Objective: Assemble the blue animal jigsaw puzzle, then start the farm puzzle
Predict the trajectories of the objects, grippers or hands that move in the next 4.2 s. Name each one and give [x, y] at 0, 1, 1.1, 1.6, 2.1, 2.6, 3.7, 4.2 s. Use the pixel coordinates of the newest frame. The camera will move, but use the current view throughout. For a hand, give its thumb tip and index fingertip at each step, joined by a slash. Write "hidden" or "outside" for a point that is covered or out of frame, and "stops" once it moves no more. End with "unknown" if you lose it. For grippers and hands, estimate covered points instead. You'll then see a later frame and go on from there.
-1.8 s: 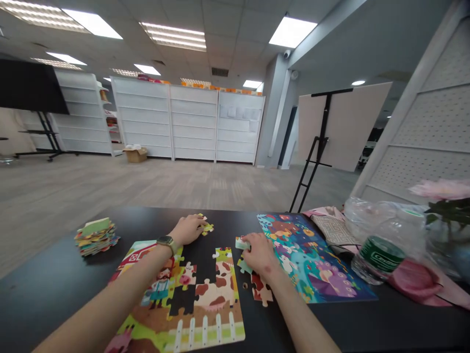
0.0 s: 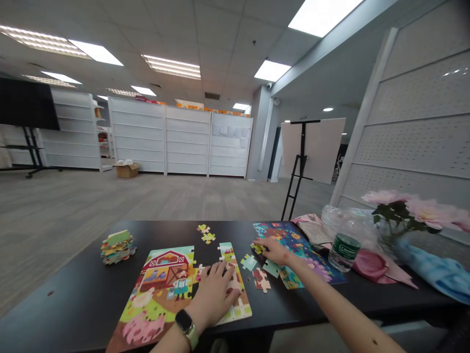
yellow-green grass puzzle piece: [258, 248] [198, 278] [197, 279] [215, 251] [217, 262] [225, 242] [217, 260] [213, 258]
left hand: [238, 291]/[238, 272] [183, 272]/[189, 271] [184, 273]/[189, 273] [184, 276]/[192, 271] [187, 278]/[193, 271] [191, 272]/[196, 265] [214, 265]/[219, 254] [189, 263]/[199, 251]
right hand: [267, 252]/[256, 244] [204, 279]/[201, 274] [203, 277]/[200, 274] [219, 248]/[219, 244] [220, 259]/[219, 258] [232, 241]/[230, 236] [239, 246]/[231, 240] [272, 281]/[263, 275]

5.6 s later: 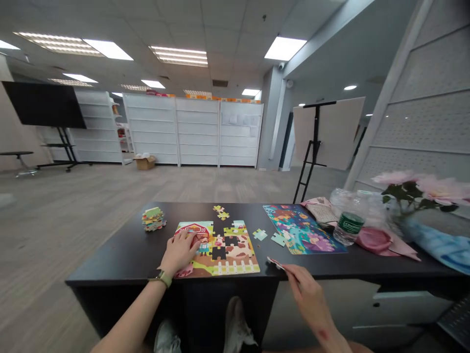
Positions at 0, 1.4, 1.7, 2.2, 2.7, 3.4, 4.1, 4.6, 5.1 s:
brown-spotted cow puzzle piece: [275, 263] [230, 238] [230, 234] [232, 236] [231, 239] [228, 242] [226, 236] stops
left hand: [198, 241]/[198, 235] [179, 261]/[187, 241] [179, 262]/[186, 245] [182, 267]/[187, 246] [183, 266]/[187, 246] [187, 265]/[190, 248] [200, 253]/[205, 236] [221, 237]/[223, 225] [226, 240]/[224, 231]
right hand: [289, 273]/[281, 267] [237, 239]/[227, 232] [233, 232]/[227, 229] [231, 233]/[235, 228] [229, 232]/[235, 232] [230, 237]/[233, 238] [238, 226]/[229, 228] stops

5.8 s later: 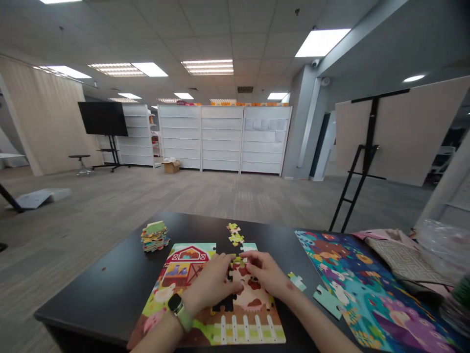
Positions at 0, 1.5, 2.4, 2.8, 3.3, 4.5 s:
brown-spotted cow puzzle piece: [241, 270] [244, 268] [242, 277] [241, 280] [242, 280] [244, 257]
left hand: [240, 286]/[239, 261] [236, 304]/[231, 277] [244, 304]/[238, 271] [243, 304]/[236, 286] [238, 301]/[238, 283] [243, 263]/[237, 263]
right hand: [245, 264]/[238, 256] [243, 263]/[247, 257] [246, 274]/[244, 269] [244, 275]/[245, 275] [249, 281]/[249, 279] [247, 255]/[247, 244]

